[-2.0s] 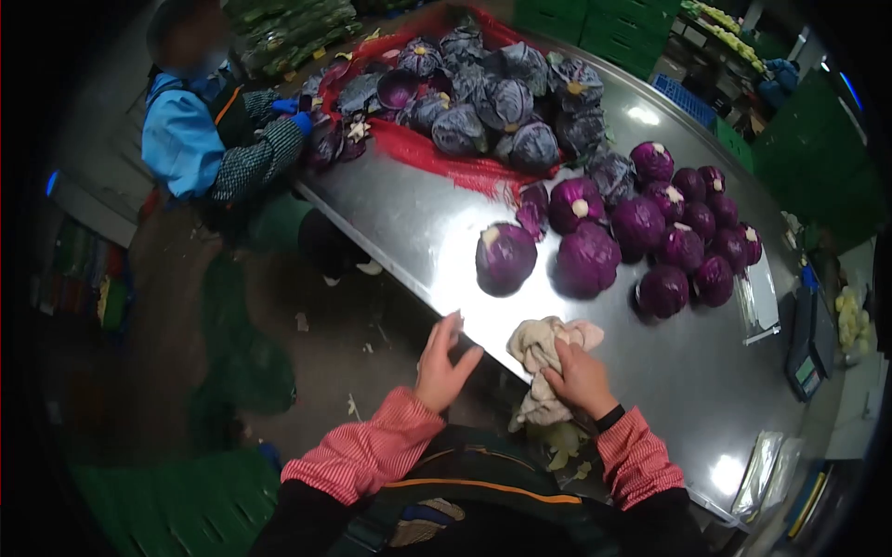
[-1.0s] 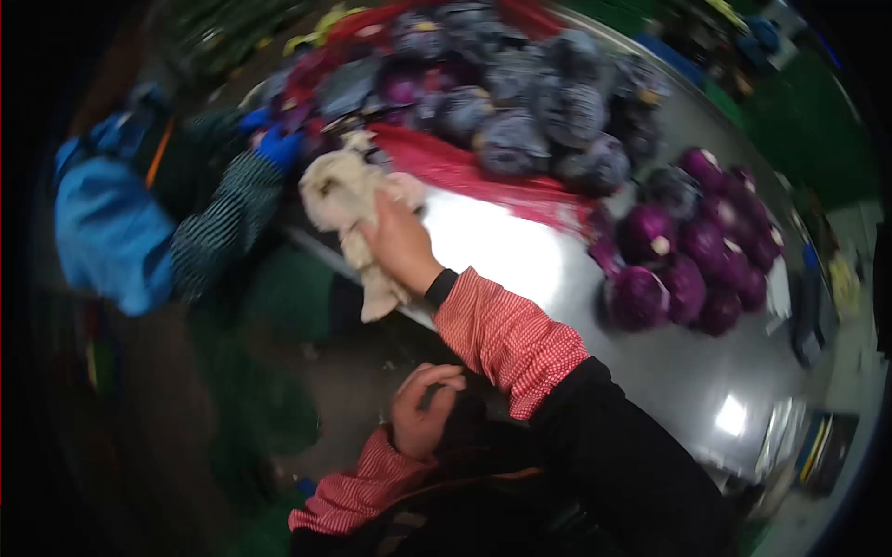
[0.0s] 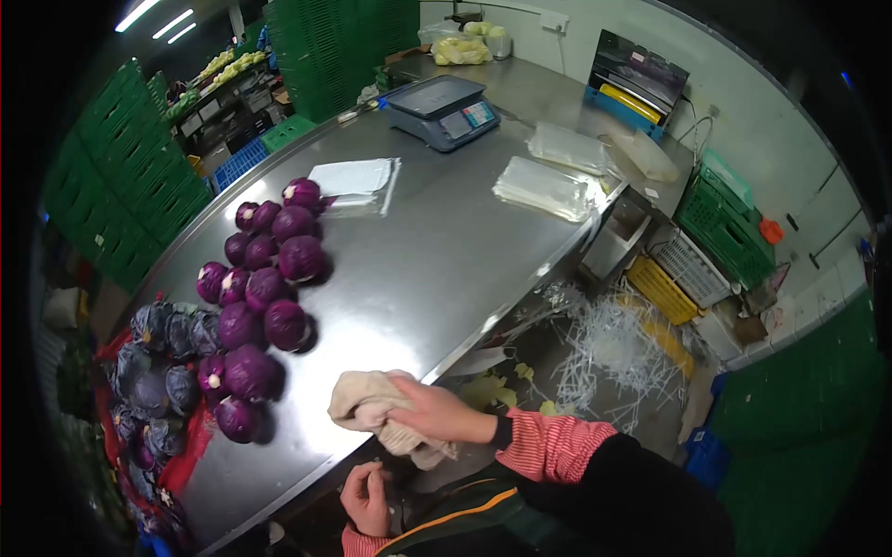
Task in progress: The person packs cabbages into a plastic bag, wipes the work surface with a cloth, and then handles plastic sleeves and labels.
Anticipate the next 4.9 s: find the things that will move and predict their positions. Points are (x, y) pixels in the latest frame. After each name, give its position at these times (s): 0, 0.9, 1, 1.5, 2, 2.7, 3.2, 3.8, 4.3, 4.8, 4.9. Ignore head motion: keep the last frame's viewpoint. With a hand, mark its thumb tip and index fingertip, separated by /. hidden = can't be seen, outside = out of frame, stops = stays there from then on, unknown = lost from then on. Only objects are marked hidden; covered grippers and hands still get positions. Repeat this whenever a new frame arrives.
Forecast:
beige cloth: (379, 408) (580, 235) (603, 207) (615, 171) (598, 178) (549, 196) (483, 347) (570, 205) (542, 205) (544, 218) (546, 216)
stack of clear plastic bags: (544, 188) (544, 188) (544, 188) (543, 183) (525, 176) (516, 180) (516, 180) (516, 180) (516, 180) (524, 174) (529, 173)
left hand: (374, 472)/(379, 467) (522, 266)/(518, 248) (541, 251)/(538, 219) (564, 210)/(554, 188) (550, 194)/(536, 169) (429, 294)/(420, 289) (406, 315)/(387, 305) (540, 256)/(543, 246) (512, 257)/(506, 254) (499, 190)/(477, 182) (502, 185)/(483, 179)
right hand: (392, 412)/(389, 374) (597, 242)/(603, 226) (619, 210)/(622, 199) (613, 180)/(619, 172) (611, 173)/(598, 173) (567, 197)/(555, 187) (505, 341)/(483, 351) (590, 208)/(587, 200) (555, 202)/(547, 204) (563, 219)/(550, 215) (563, 219)/(546, 213)

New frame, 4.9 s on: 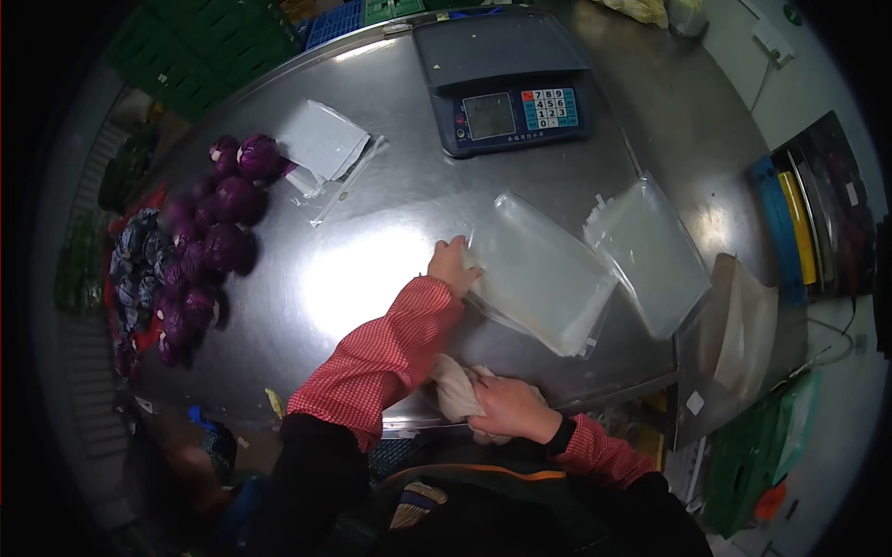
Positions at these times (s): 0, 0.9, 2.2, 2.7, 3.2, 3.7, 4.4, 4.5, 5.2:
beige cloth: (460, 391) (473, 276) (267, 386) (282, 387) (166, 418) (215, 403) (147, 371) (147, 367) (228, 466)
yellow-green leaf scrap: (275, 402) (275, 402) (275, 402) (269, 401) hidden hidden hidden hidden (158, 401)
left hand: (478, 271)/(463, 240) (292, 333)/(293, 323) (324, 422)/(321, 412) (248, 477)/(246, 472) (248, 510)/(246, 506) (240, 505)/(239, 501) (191, 469)/(190, 465) (192, 469)/(191, 466) (221, 489)/(207, 468)
right hand: (471, 417)/(472, 381) (496, 251)/(487, 209) (278, 364)/(273, 343) (302, 406)/(295, 381) (163, 411)/(157, 394) (227, 410)/(214, 391) (153, 385)/(151, 372) (141, 367)/(145, 367) (221, 471)/(230, 458)

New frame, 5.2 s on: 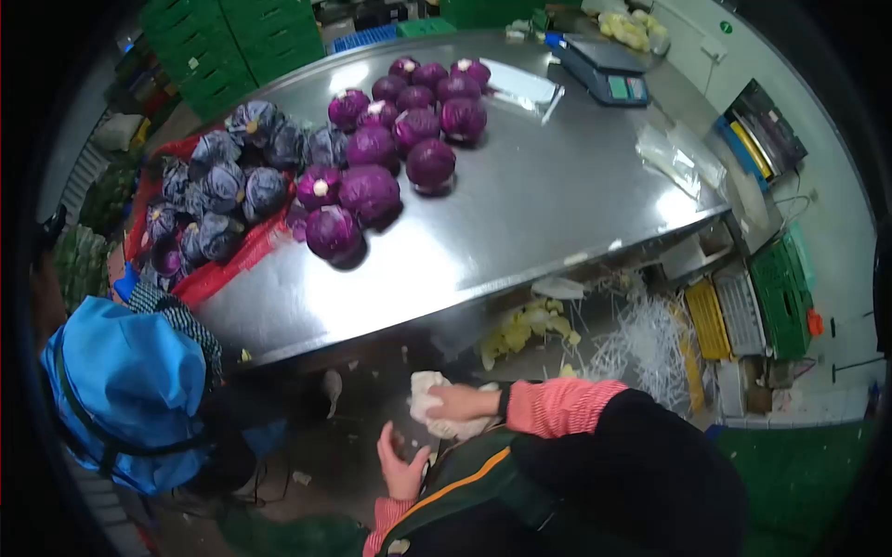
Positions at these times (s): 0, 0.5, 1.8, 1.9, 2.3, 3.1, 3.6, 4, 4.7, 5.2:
beige cloth: (435, 404) (424, 384) hidden hidden hidden hidden hidden hidden hidden hidden
stack of clear plastic bags: (668, 157) (668, 157) (668, 157) (668, 157) (666, 158) (659, 172) (658, 178) (681, 169) (656, 211) (660, 207)
left hand: (428, 452)/(391, 426) (410, 377)/(415, 376) (677, 186)/(677, 175) (683, 175)/(683, 165) (683, 171)/(681, 163) (685, 184)/(679, 167) (689, 185)/(680, 169) (685, 137)/(650, 132) (653, 205)/(639, 202) (666, 190)/(650, 193)
right hand: (428, 414)/(430, 394) (504, 382)/(511, 372) (701, 200)/(698, 198) (692, 181)/(691, 172) (678, 173)/(677, 157) (667, 143)/(668, 143) (671, 154)/(666, 154) (706, 143)/(699, 143) (665, 168)/(661, 171) (679, 165)/(670, 162)

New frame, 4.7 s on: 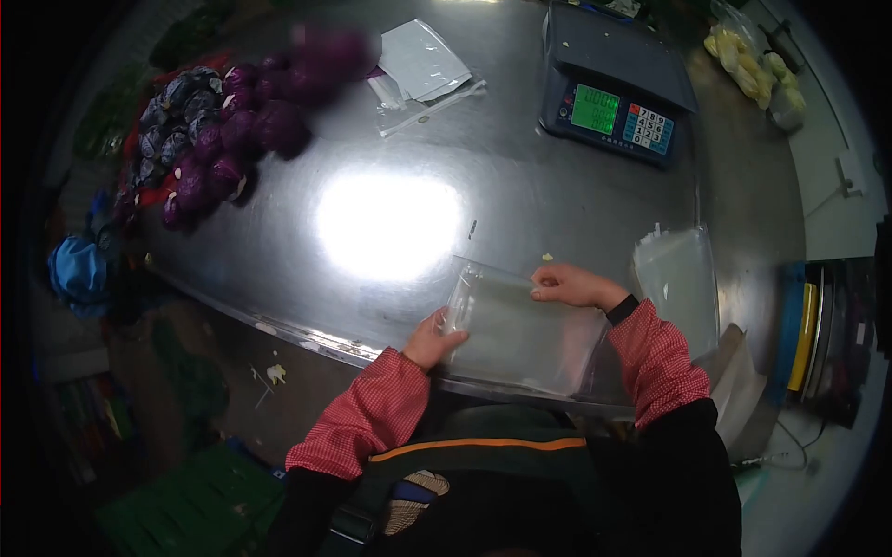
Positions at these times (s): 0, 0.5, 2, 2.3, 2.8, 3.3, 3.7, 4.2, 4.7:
stack of clear plastic bags: (523, 331) (527, 332) (521, 326) (503, 324) stops
clear plastic sleeve: (422, 78) (422, 78) (422, 78) (422, 78) (408, 75) (456, 138) (470, 160) (479, 164) (471, 154)
white gridded label sheets: (422, 61) (422, 61) (422, 61) (422, 61) (411, 63) (463, 132) (480, 155) (483, 156) (480, 146)
purple cabbage leaf piece: hidden hidden hidden hidden (361, 70) (410, 130) (423, 143) (425, 142) (478, 210)
left hand: (463, 333)/(458, 312) (473, 334)/(465, 314) (443, 327)/(413, 320) (383, 255)/(374, 256) (376, 199)/(374, 198) (442, 208)/(444, 185) (466, 225)/(469, 189) (472, 220)/(468, 209) (487, 176)/(481, 172)
right hand: (534, 296)/(538, 293) (560, 311)/(553, 292) (566, 361)/(579, 362) (470, 128)/(484, 121) (450, 82)/(461, 85) (522, 180)/(533, 190) (532, 228)/(543, 227) (507, 250)/(514, 254) (520, 198)/(541, 194)

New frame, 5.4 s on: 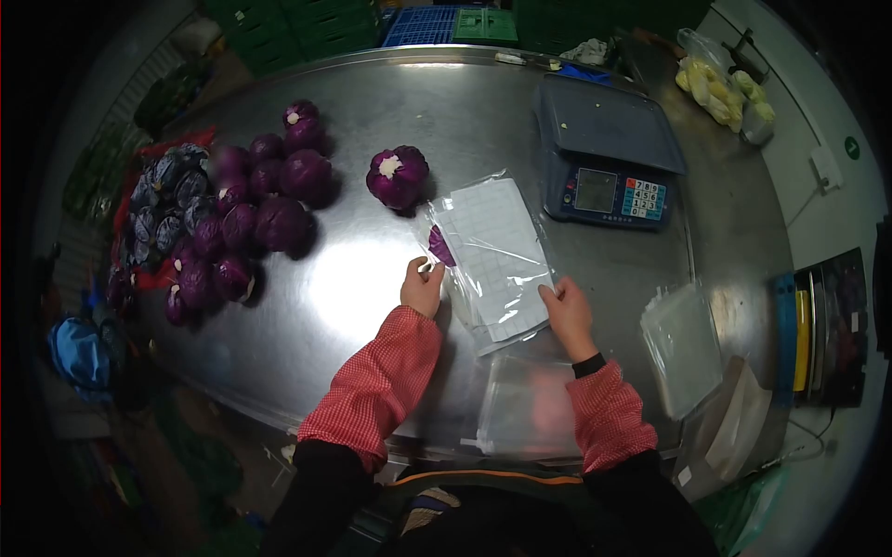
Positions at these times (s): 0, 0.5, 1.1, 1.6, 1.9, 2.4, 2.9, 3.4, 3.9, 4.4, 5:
clear plastic sleeve: (488, 262) (485, 238) (497, 265) (485, 263) stops
white gridded label sheets: (498, 259) (538, 336) (585, 404) (519, 381) (432, 380) (385, 386) (390, 384) (390, 399) (350, 400) (318, 405) (320, 404)
green printed label sheet: hidden hidden hidden hidden hidden hidden hidden (428, 365) (415, 341) (411, 336) (390, 319)
left hand: (440, 266)/(425, 261) (445, 277)/(431, 269) (447, 298)/(432, 287) (457, 381)/(477, 374) (416, 389)/(421, 376) (406, 393)/(413, 381) (393, 391)/(414, 382) (377, 392)/(389, 389) (326, 401)/(338, 405) (305, 408)/(316, 411) (307, 409)/(316, 409)
right hand: (541, 290)/(556, 300) (593, 370)/(590, 375) (639, 418)/(634, 413) (585, 393)/(579, 388) (510, 379)/(516, 365) (410, 430)/(406, 383) (415, 410)/(416, 373) (474, 351)/(470, 352) (467, 328)/(469, 336) (463, 319)/(459, 324) (443, 298)/(445, 303)

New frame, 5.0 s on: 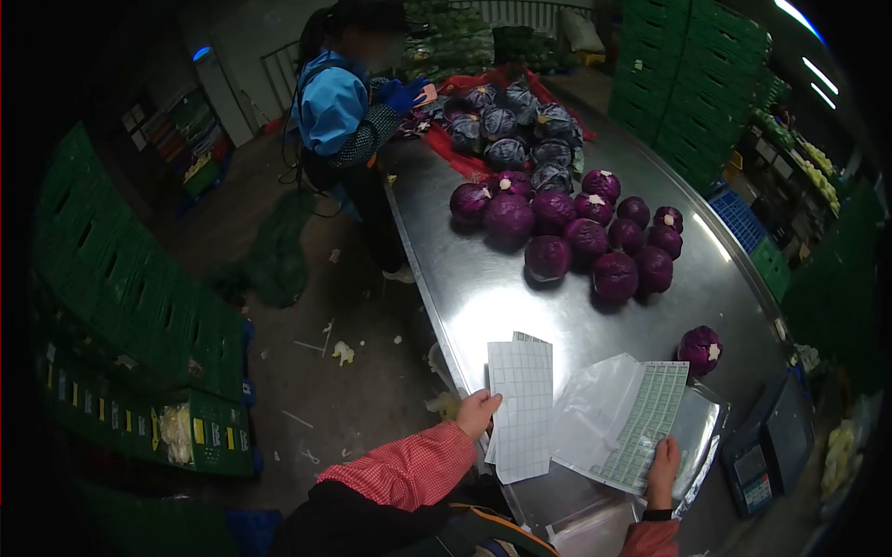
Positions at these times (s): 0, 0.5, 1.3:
white gridded label sheets: (521, 409) (523, 410) (512, 428)
green printed label sheet: (631, 422) (629, 408) (603, 420)
left hand: (499, 397)/(501, 403) (502, 395)/(502, 407) (457, 444)/(457, 428)
right hand: (662, 443)/(657, 446) (672, 424)/(684, 413) (486, 514)/(490, 505)

